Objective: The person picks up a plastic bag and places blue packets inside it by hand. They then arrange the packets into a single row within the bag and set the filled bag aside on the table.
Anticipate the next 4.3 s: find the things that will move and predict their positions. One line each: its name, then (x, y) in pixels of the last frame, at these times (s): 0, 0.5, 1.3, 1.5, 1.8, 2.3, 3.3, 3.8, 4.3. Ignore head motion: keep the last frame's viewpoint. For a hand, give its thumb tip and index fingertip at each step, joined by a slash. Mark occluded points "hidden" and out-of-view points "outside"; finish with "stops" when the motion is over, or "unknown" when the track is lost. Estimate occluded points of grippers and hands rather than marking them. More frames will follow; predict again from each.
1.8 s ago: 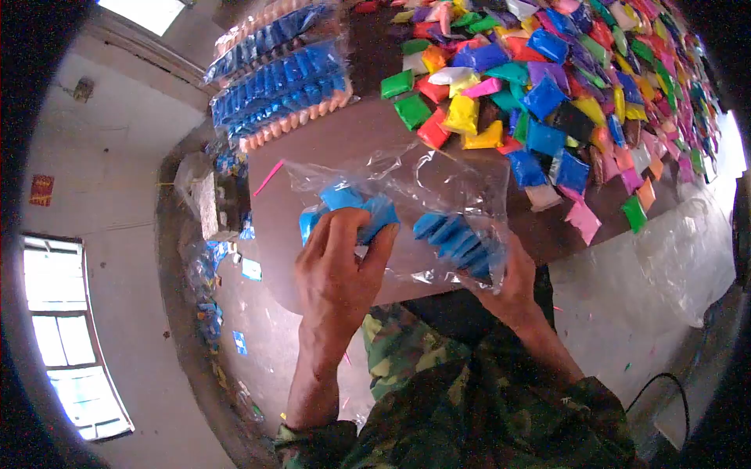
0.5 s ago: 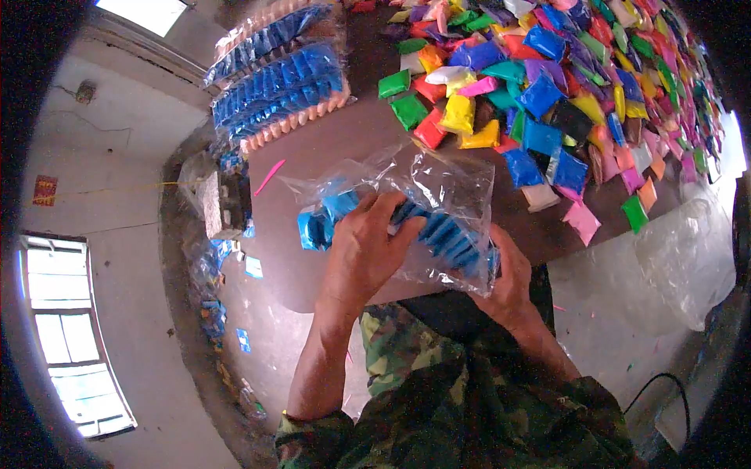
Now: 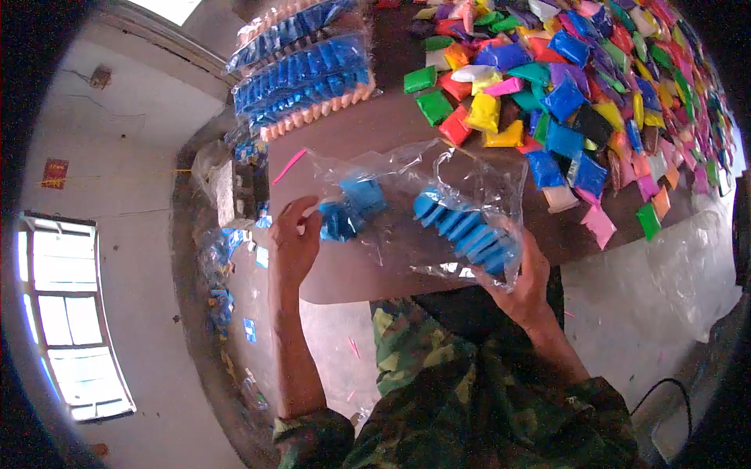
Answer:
bunch of blue packets: (338, 220) (334, 226) (319, 246) (372, 243) (407, 202) (429, 196) (426, 189) (414, 187) (409, 189)
blue packet: (364, 193) (364, 193) (364, 193) (364, 193) (364, 193) (364, 193) (364, 193) (364, 193) (373, 207)
left hand: (316, 214)/(313, 197) (328, 236)/(323, 220) (314, 262)/(289, 230) (373, 251)/(341, 197) (396, 209)/(381, 183) (411, 206)/(393, 181) (423, 193)/(410, 165) (320, 215)/(313, 206) (366, 203)/(356, 179)

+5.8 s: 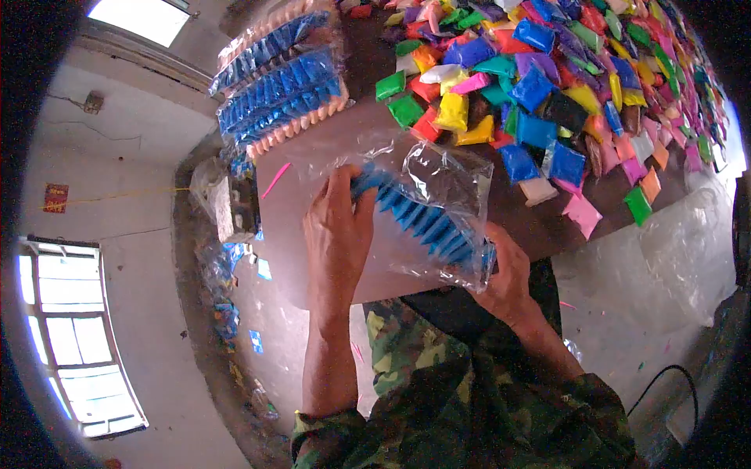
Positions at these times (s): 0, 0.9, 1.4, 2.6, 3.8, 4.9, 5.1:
clear plastic bag: hidden (425, 209) (423, 207) (390, 222) (383, 218) (359, 241) (356, 241)
left hand: (368, 193)/(354, 174) (367, 184)/(370, 168) (308, 221)/(292, 190) (332, 242)/(326, 243) (311, 273)/(303, 265) (325, 286)/(317, 276) (324, 286)/(316, 276)

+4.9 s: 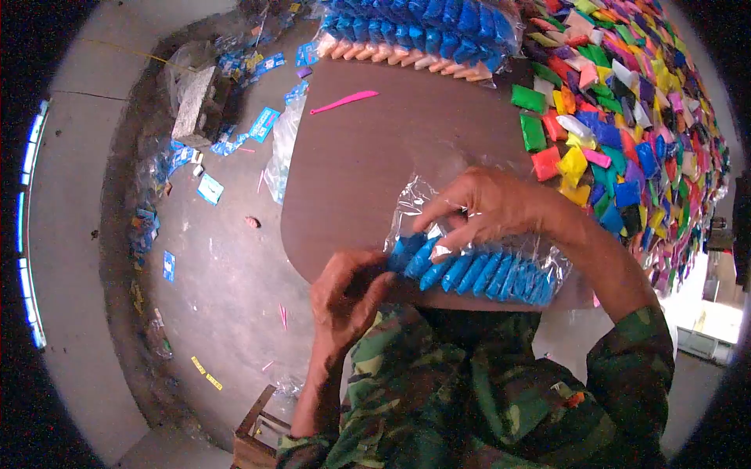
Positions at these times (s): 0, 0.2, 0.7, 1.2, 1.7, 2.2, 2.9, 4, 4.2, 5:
clear plastic bag: (479, 249) (476, 247) (476, 251) (480, 246) (478, 251) (480, 251) (484, 247) (502, 239) (503, 239) (499, 256)
left hand: (386, 277)/(377, 260) (384, 276)/(377, 260) (378, 272)/(374, 260) (380, 274)/(377, 260) (378, 271)/(374, 256) (379, 270)/(375, 257) (385, 259)/(374, 249) (460, 302)/(472, 246) (454, 300)/(469, 244) (446, 298)/(459, 250)
right hand: (445, 258)/(423, 232) (432, 258)/(418, 234) (430, 254)/(421, 246) (427, 243)/(411, 240) (439, 249)/(435, 228) (435, 245)/(428, 233) (448, 243)/(431, 233) (480, 302)/(489, 261) (477, 302)/(492, 255) (507, 310)/(532, 258)

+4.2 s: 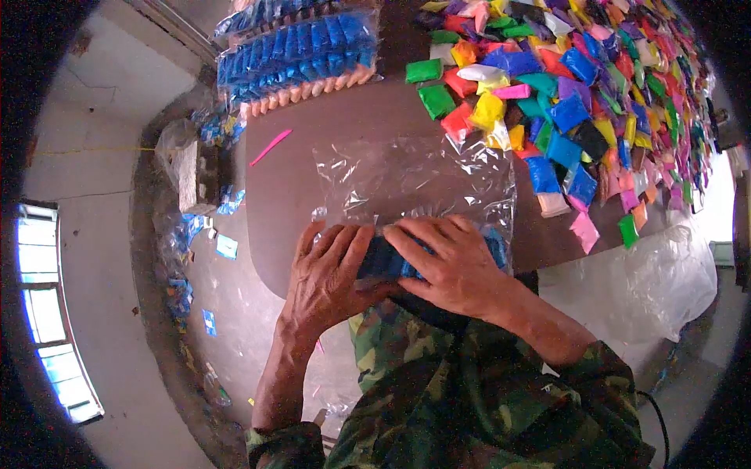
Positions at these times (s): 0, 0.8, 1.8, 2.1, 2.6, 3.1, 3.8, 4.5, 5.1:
clear plastic bag: (411, 215) (419, 232) (427, 236) (423, 240) (411, 244) (410, 246) (406, 225) (407, 216) (403, 218)
left hand: (386, 284)/(370, 229) (383, 285)/(373, 237) (387, 288)/(376, 246) (386, 291)/(373, 246) (370, 291)/(349, 238) (365, 288)/(345, 258) (348, 234)/(330, 240) (346, 215)/(336, 206) (344, 212)/(332, 170)
right hand: (409, 282)/(391, 233) (450, 283)/(449, 223) (474, 262)/(482, 217) (461, 291)/(464, 230) (468, 278)/(467, 227) (469, 267)/(472, 223) (451, 218)/(466, 207) (443, 177)/(446, 174) (435, 175)/(438, 166)

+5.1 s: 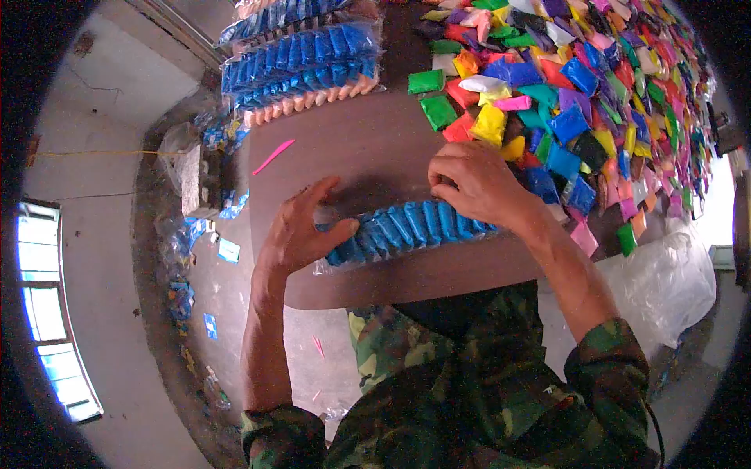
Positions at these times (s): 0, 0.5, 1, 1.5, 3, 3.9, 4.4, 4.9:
clear plastic bag: (405, 229) (409, 230) (410, 230) (405, 240) (403, 261) (306, 116) stops
left hand: (347, 222)/(336, 181) (350, 229)/(344, 221) (345, 228)/(340, 218) (332, 246)/(323, 232) (354, 292)/(337, 244) (274, 148)/(257, 112) (276, 147)/(258, 112) (266, 172)/(245, 141)
right hand: (436, 187)/(439, 178) (438, 189)/(440, 185) (456, 255)/(455, 200) (465, 254)/(461, 208) (463, 276)/(459, 226) (355, 125)/(357, 79) (360, 118)/(370, 73) (366, 121)/(387, 76)

